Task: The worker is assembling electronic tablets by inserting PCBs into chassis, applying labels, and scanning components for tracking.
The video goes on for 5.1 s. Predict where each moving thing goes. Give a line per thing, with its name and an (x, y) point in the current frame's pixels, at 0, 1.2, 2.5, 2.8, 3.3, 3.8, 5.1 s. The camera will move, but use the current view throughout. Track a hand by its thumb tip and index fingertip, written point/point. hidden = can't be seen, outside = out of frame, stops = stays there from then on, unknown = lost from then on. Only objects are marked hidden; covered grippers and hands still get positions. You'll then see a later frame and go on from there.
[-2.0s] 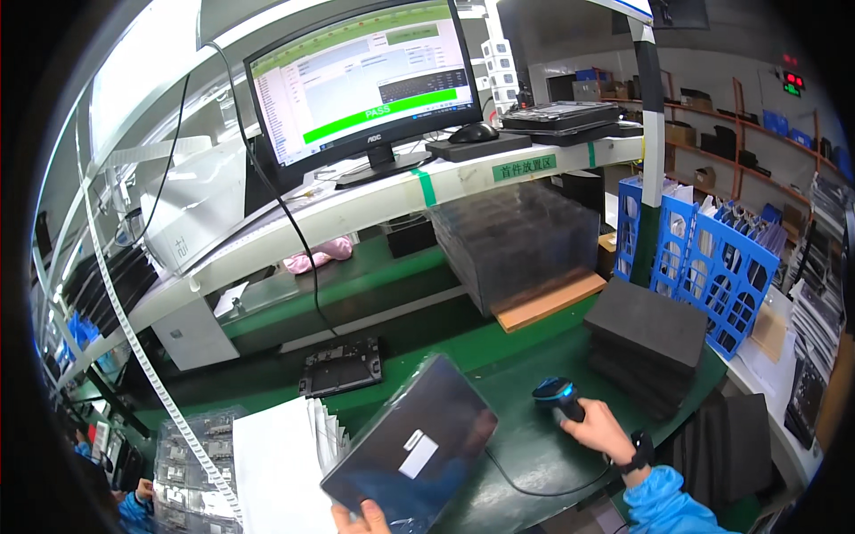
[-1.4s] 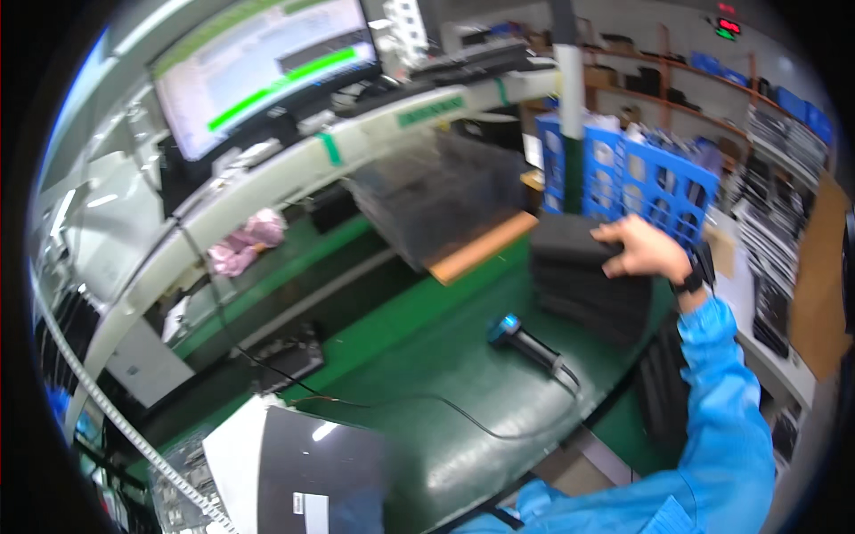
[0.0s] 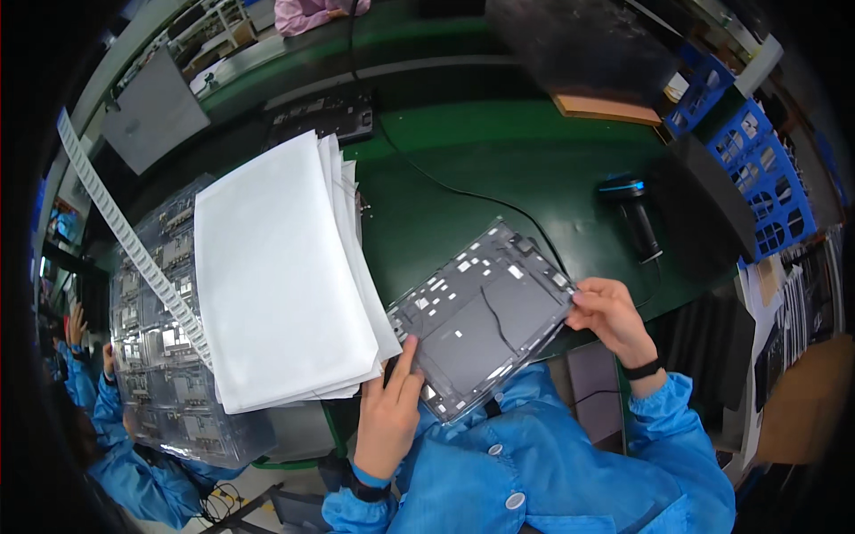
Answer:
black and blue barcode scanner: (632, 207) (633, 194) (480, 398) (541, 374) (610, 225) (617, 220) (617, 220)
gray tablet chassis: (481, 320) (496, 303) stops
small circuit board: hidden hidden (395, 368) (459, 355) (422, 422) (459, 441) (413, 299)
left hand: (417, 396)/(418, 393) (310, 429)/(308, 421) (327, 394)/(333, 384) (415, 371)/(411, 358) (354, 408)/(370, 402) (459, 430)/(483, 408) (409, 301)/(419, 280)
right hand: (577, 293)/(569, 293) (623, 199)/(630, 207) (498, 432)/(460, 377) (555, 409)/(532, 350) (615, 231)/(630, 222) (428, 307)/(441, 305) (549, 272)/(544, 272)

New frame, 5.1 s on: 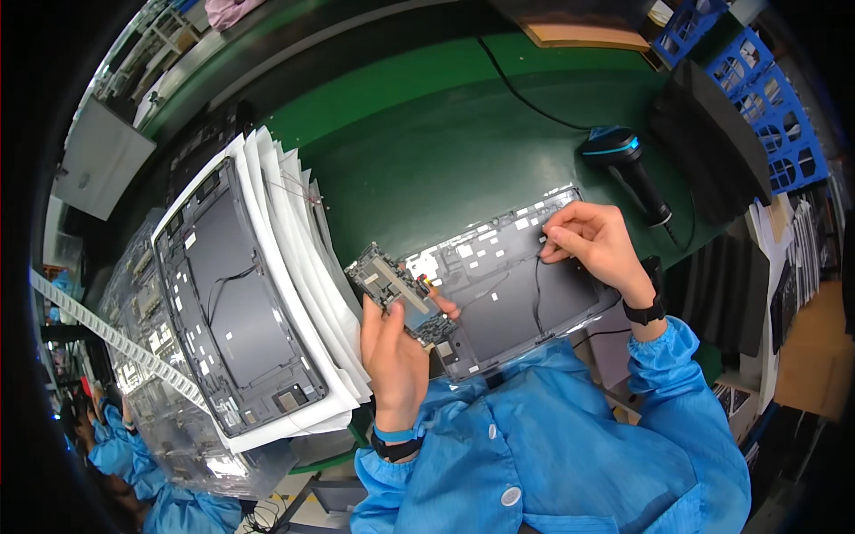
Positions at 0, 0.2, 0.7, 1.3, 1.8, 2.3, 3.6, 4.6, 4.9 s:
gray tablet chassis: (505, 283) (505, 283) (505, 283) (505, 283) (505, 283) (505, 283) (505, 283) (503, 284) (503, 262)
small circuit board: (398, 294) (401, 296) (428, 315) (436, 408) (441, 422) (447, 413) (450, 402) (523, 339) (542, 336)
left hand: (394, 298)/(402, 268) (408, 300)/(404, 268) (422, 317)/(399, 281) (443, 418)/(438, 391) (454, 438)/(445, 400) (455, 430)/(449, 402) (450, 423)/(455, 401) (457, 365)/(412, 331) (471, 398)/(397, 348)
right hand: (551, 235)/(545, 235) (513, 292)/(515, 281) (504, 375)/(496, 368) (481, 355)/(477, 347) (491, 374)/(488, 366) (484, 383)/(480, 376) (488, 369)/(478, 367) (589, 268)/(601, 255) (603, 225)/(582, 221)

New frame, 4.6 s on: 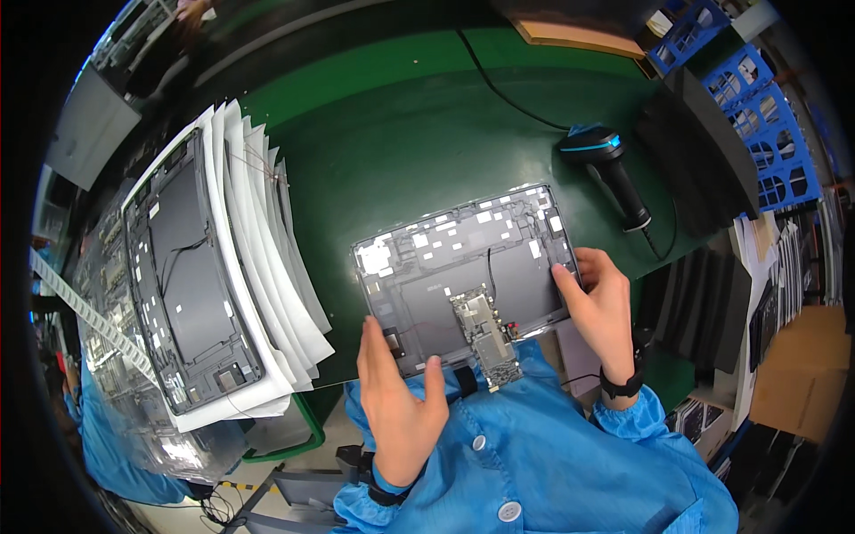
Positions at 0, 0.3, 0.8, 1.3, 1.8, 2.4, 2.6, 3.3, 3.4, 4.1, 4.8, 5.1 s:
gray tablet chassis: (468, 278) (469, 253) (398, 49) (344, 38) stops
gray tablet chassis: (190, 274) (190, 274) (190, 274) (190, 274) (190, 274) (190, 272) (166, 283) (182, 300) (182, 300) (182, 300) (182, 300) (176, 314)
small circuit board: (485, 338) (504, 336) (414, 58) (341, 62) stops
black foam pad: (712, 138) (712, 138) (712, 138) (712, 138) (712, 138) (702, 122) (692, 121) hidden hidden hidden hidden (723, 128)
long strip of barcode labels: (91, 316) (91, 316) (91, 316) (91, 316) (81, 304) (50, 292) (50, 292) (50, 292) (68, 317) (104, 379) (90, 344) (85, 298)
left hand: (413, 361)/(368, 320) (422, 396)/(345, 335) (318, 482)/(302, 466) (266, 414)/(249, 422) (253, 430)/(247, 433) (231, 396)/(218, 380) (213, 406)/(191, 379) (250, 432)/(241, 433) (247, 427)/(241, 428) (268, 450)/(246, 453) (267, 458)/(237, 451) (224, 418)/(205, 399)
right hand: (562, 269)/(576, 256) (578, 222)/(557, 218) (431, 43)/(425, 49) (350, 108)/(347, 83) (367, 352)/(362, 345) (722, 165)/(737, 148) (717, 164)/(728, 137) (309, 433)/(291, 412) (269, 423)/(257, 390) (261, 445)/(259, 433) (290, 453)/(277, 448) (671, 136)/(710, 88)

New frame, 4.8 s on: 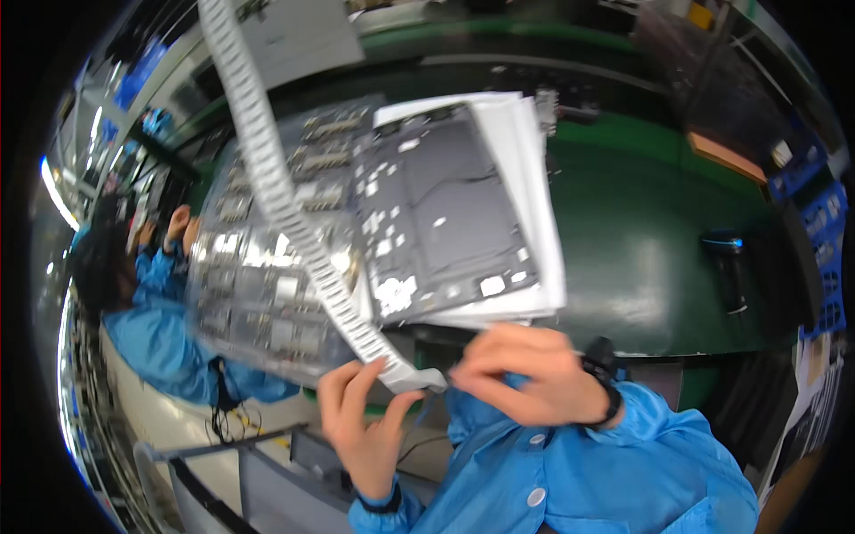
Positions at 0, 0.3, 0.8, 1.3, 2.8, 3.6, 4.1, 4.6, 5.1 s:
black and blue barcode scanner: (728, 260) (728, 260) (728, 260) (728, 260) (728, 260) (670, 334) (675, 319) (675, 278) (691, 259)
gray tablet chassis: (441, 216) (420, 223) (387, 195) (615, 184) (604, 304) stops
black foam pad: hidden (798, 239) (797, 245) (602, 305) (623, 241) stops
white protective sheet: (518, 200) (518, 200) (518, 200) hidden (467, 212) hidden hidden hidden hidden
long strip of barcode labels: (278, 194) (305, 135) stops
small barcode label: hidden (797, 198) hidden hidden (620, 312) stops
left hand: (402, 397)/(382, 377) (406, 336)/(411, 307) (345, 332)/(339, 298) (447, 339)/(479, 302) (510, 311)/(480, 267) (339, 398)/(334, 397) (445, 409)/(435, 425) (374, 383)/(377, 386) (216, 268)/(201, 266)
right hand: (484, 381)/(480, 371) (765, 240)/(794, 208) (823, 263)/(833, 227) (641, 347)/(650, 302) (698, 281)/(719, 277) (682, 375)/(676, 353) (684, 360)/(680, 337) (668, 323)/(668, 304) (679, 298)/(680, 282)

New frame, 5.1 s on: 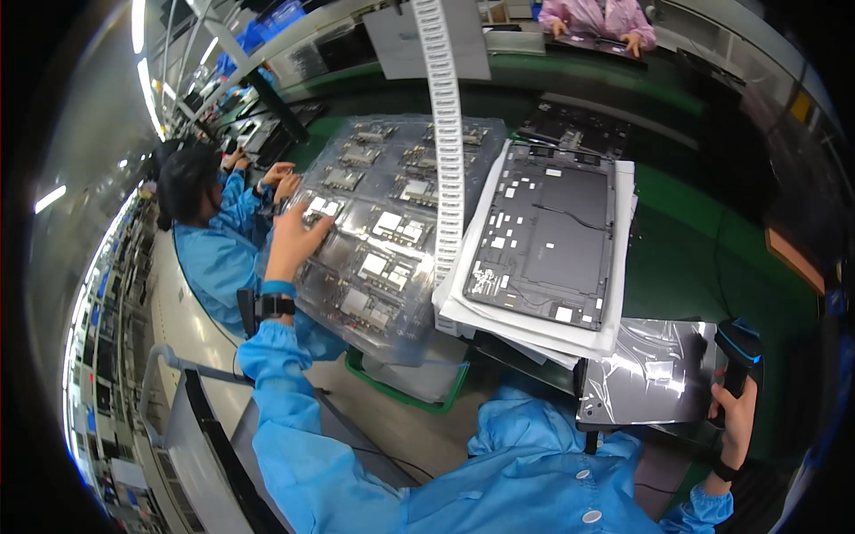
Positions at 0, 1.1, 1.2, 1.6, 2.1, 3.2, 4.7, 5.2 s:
black and blue barcode scanner: (737, 355) (611, 443) (612, 446) (638, 431) (758, 356) stops
gray tablet chassis: (648, 372) (648, 372) (648, 372) (648, 372) (648, 372) (720, 374) (670, 385) (670, 385)
small circuit board: (321, 212) (617, 380) (614, 383) (585, 388) (574, 442) (582, 421) (659, 364) (667, 366)
left hand: (324, 216)/(309, 209) (578, 378)/(576, 368) (573, 378)/(572, 372) (552, 380)/(551, 380) (553, 402)/(561, 411) (582, 374)/(579, 390) (665, 376)/(664, 334) (663, 355)/(669, 351)
right hand: (715, 389)/(721, 375) (626, 477)/(634, 448) (618, 471)/(630, 452) (643, 459)/(651, 432) (753, 378)/(781, 372) (701, 416)/(709, 400) (714, 362)/(715, 355) (703, 377)/(710, 360)

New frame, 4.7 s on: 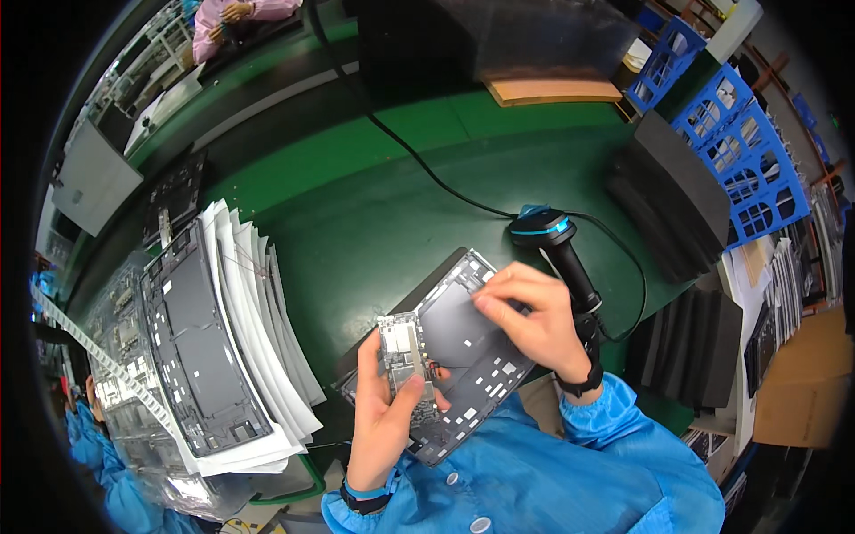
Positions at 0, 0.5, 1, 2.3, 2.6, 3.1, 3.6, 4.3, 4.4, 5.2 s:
small circuit board: (406, 363) (419, 357) (423, 389) (436, 396) (440, 404) (443, 405) (439, 403) stops
left hand: (419, 375)/(392, 324) (396, 361)/(412, 335) (399, 389)/(416, 375) (438, 414)/(432, 391) (435, 414)/(438, 402) (435, 413)/(439, 403) (436, 408)/(443, 401) (422, 402)/(427, 393) stops
right hand: (483, 304)/(479, 293) (470, 343)/(458, 326) (469, 350)/(464, 343) (485, 348)/(481, 344) (496, 368)/(490, 364) (493, 371)/(488, 366) (485, 373)/(484, 369) stops

